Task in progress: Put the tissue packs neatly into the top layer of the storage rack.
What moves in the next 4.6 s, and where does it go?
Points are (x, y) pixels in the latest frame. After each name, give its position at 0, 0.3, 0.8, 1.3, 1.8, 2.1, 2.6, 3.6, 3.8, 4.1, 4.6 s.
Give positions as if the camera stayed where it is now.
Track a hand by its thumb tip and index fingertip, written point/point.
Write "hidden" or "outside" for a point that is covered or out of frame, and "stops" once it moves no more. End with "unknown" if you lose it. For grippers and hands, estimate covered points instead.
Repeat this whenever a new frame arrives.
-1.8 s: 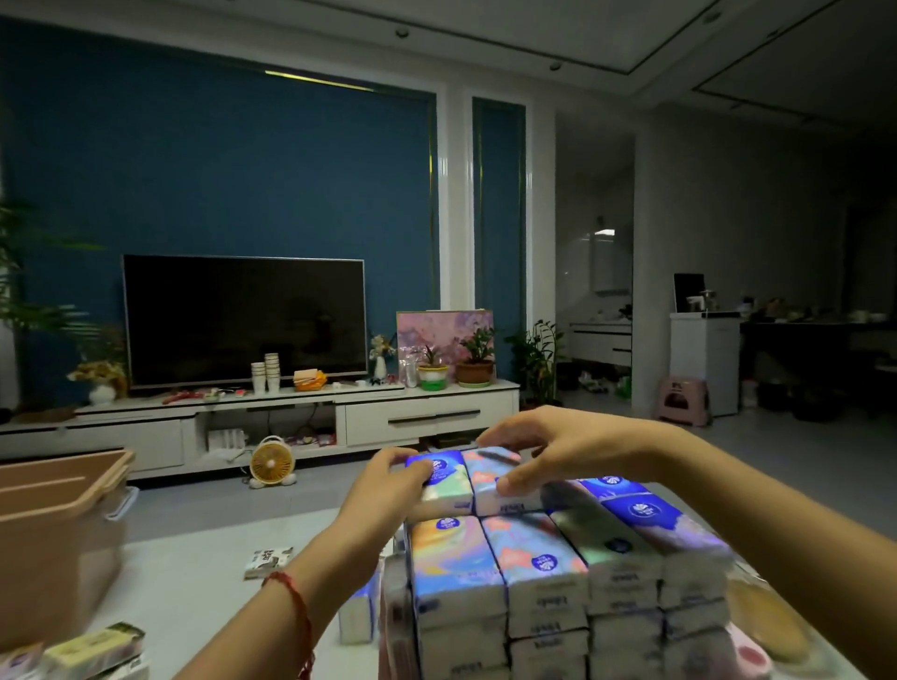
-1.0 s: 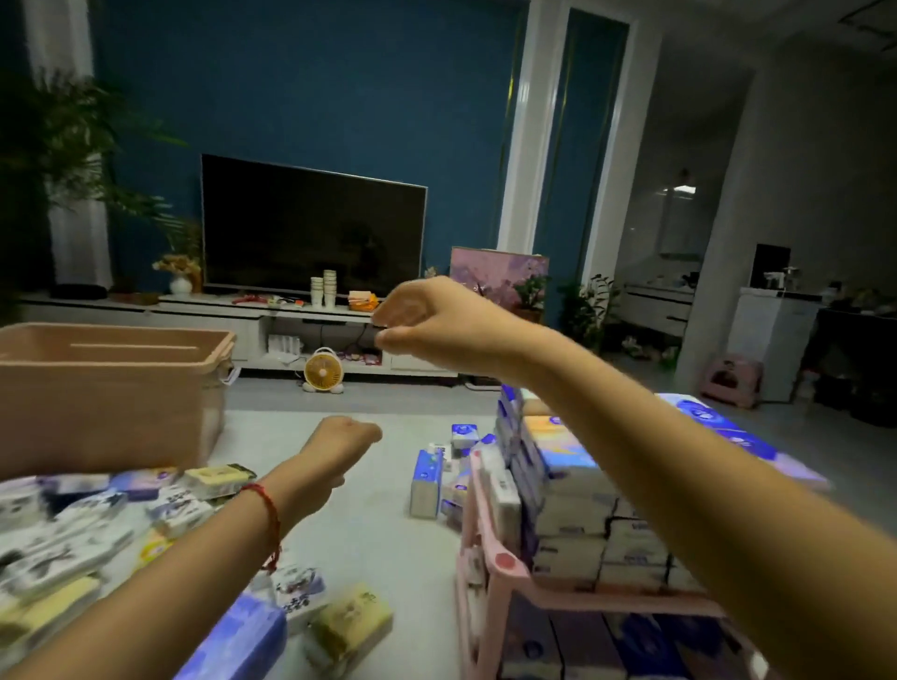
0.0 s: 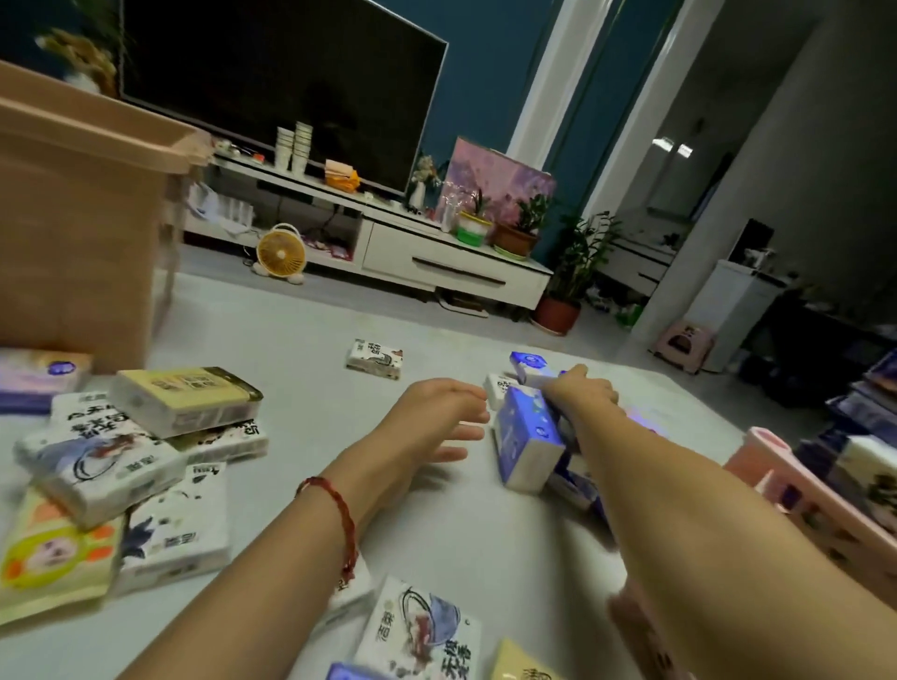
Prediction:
dark blue and pastel tissue pack: hidden hidden (613, 139) outside outside outside stops
light blue and pink tissue pack: hidden hidden (521, 140) hidden outside outside outside outside outside hidden hidden
left hand: (484, 406)/(497, 400) (480, 375)/(494, 369) (604, 199)/(435, 86) unknown
right hand: (522, 391)/(574, 388) (533, 387)/(570, 377) (524, 158)/(533, 170) outside outside outside outside outside outside outside unknown

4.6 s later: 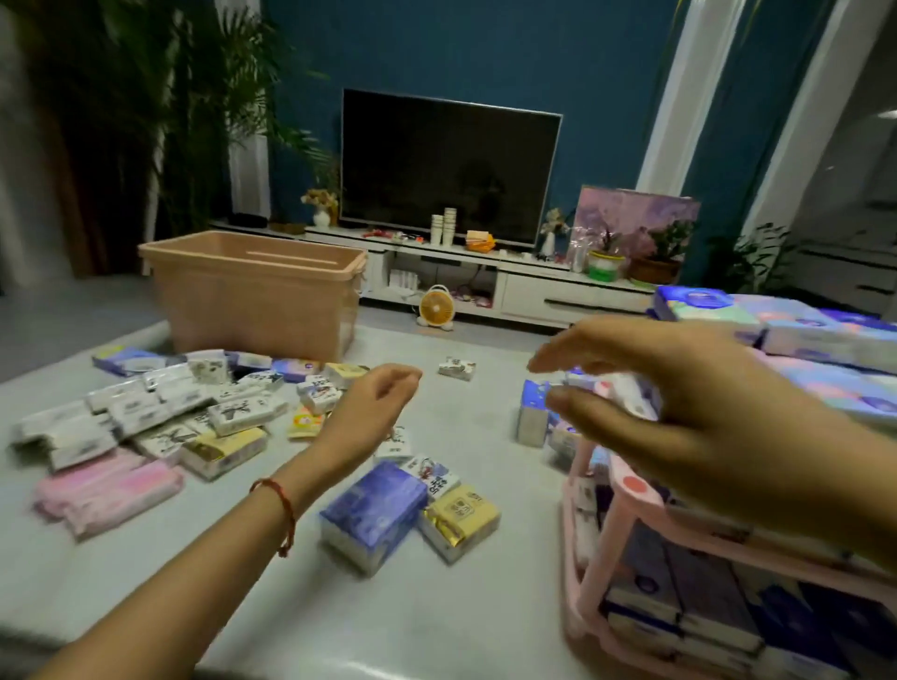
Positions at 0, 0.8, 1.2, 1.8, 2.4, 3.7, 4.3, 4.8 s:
royal blue tissue pack: hidden (203, 357) (223, 361) (172, 384) (185, 398) (695, 367) (680, 367) (713, 345)
rainbow swirl tissue pack: (296, 369) (296, 369) (296, 369) (263, 369) (275, 344) (829, 377) (816, 378) (825, 382)
left hand: (425, 366)/(437, 362) (176, 421)/(193, 406) (196, 378)/(200, 369) (142, 357)/(162, 378) (173, 385)/(147, 391) (708, 288)/(708, 284) (782, 343)/(704, 282) (719, 298)/(628, 261)
right hand: (548, 366)/(522, 353) (230, 397)/(232, 376) (229, 372)/(237, 353) (248, 346)/(241, 354) (257, 354)/(283, 337) outside/(881, 374) (875, 391)/(845, 345) outside

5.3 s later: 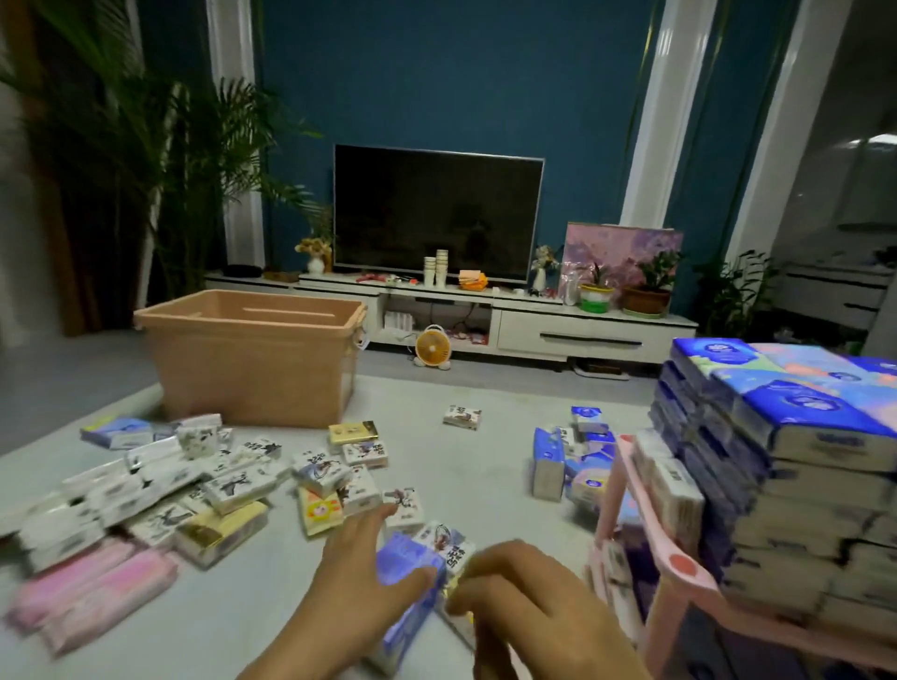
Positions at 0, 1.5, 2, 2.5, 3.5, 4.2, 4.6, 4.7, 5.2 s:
purple and blue tissue pack: hidden hidden (489, 400) (533, 210) outside stops
blue and orange swirl tissue pack: hidden hidden (475, 472) (499, 362) outside outside stops
large blue tissue pack: (548, 463) (490, 460) hidden hidden (411, 466) stops
left hand: (449, 561)/(403, 490) (483, 424)/(481, 434) (430, 397)/(429, 380) (540, 363)/(527, 349) outside outside (783, 295)/(696, 285) (747, 309)/(683, 334) (772, 319)/(753, 399)
right hand: (464, 594)/(436, 618) (575, 458)/(603, 458) (474, 388)/(478, 421) (523, 194)/(518, 232) outside outside outside outside outside

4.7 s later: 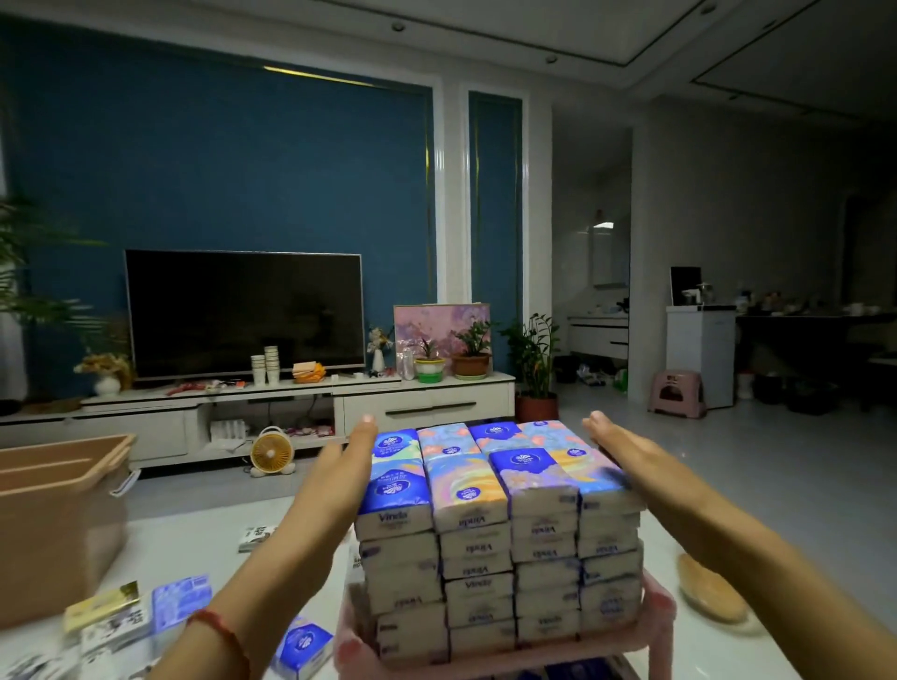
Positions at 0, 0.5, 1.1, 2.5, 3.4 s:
left hand: (369, 411)/(359, 428) (393, 412)/(420, 467) outside outside outside
right hand: (582, 414)/(563, 420) (579, 406)/(549, 437) (98, 655)/(77, 612) outside outside

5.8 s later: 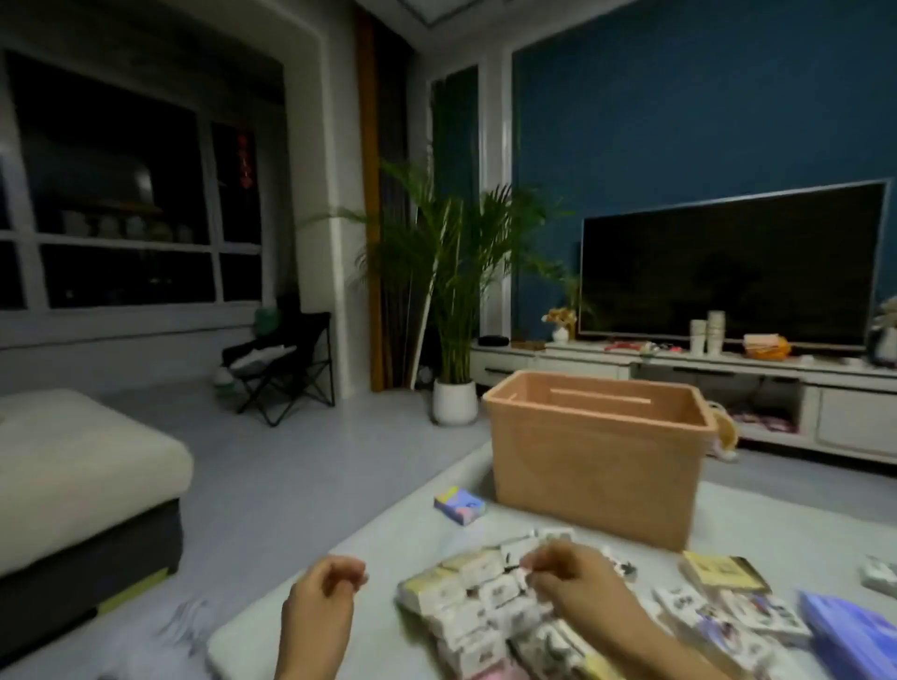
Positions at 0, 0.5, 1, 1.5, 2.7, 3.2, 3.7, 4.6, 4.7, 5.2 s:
yellow, blue and pink tissue pack: (460, 505) (447, 521) (484, 585) outside hidden hidden hidden hidden hidden hidden
left hand: (341, 599)/(369, 593) (398, 569)/(403, 559) (398, 567)/(416, 547) outside unknown
right hand: (538, 588)/(529, 592) (448, 530)/(454, 508) (478, 622)/(492, 573) outside unknown

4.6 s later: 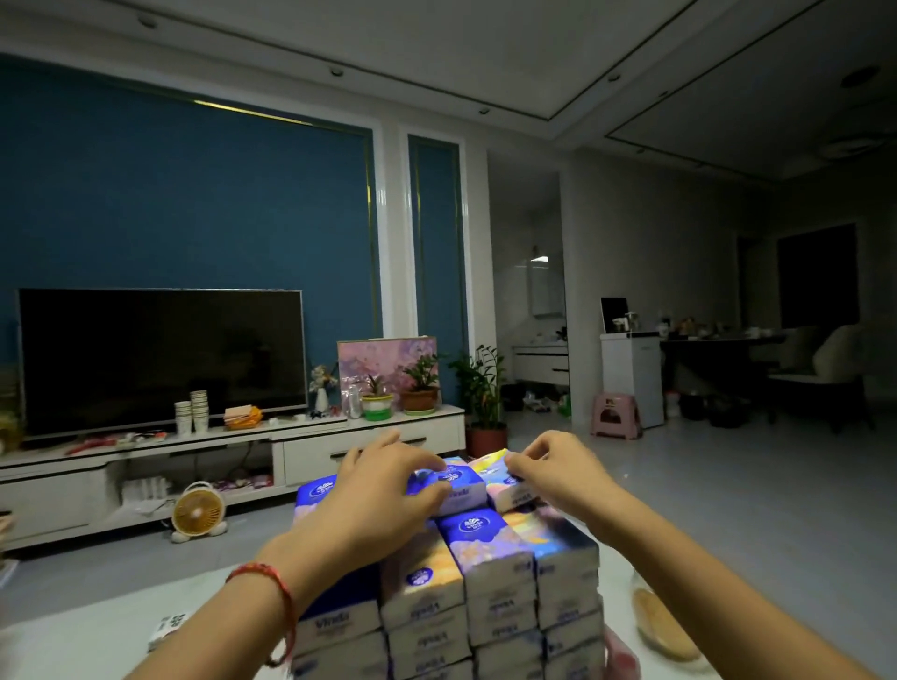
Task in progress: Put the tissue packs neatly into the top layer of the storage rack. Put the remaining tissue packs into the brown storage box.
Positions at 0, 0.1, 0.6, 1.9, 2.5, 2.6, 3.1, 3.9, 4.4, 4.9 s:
left hand: (445, 468)/(451, 449) (395, 446)/(395, 420) (381, 467)/(383, 434) (437, 601)/(395, 487) (402, 484)/(367, 431) (396, 453)/(383, 427) (230, 554)/(250, 536) outside outside outside
right hand: (503, 457)/(517, 478) (507, 443)/(517, 459) (451, 483)/(437, 458) (460, 531)/(451, 471) (461, 445)/(450, 425) (440, 438)/(434, 423) (442, 519)/(419, 494) outside unknown

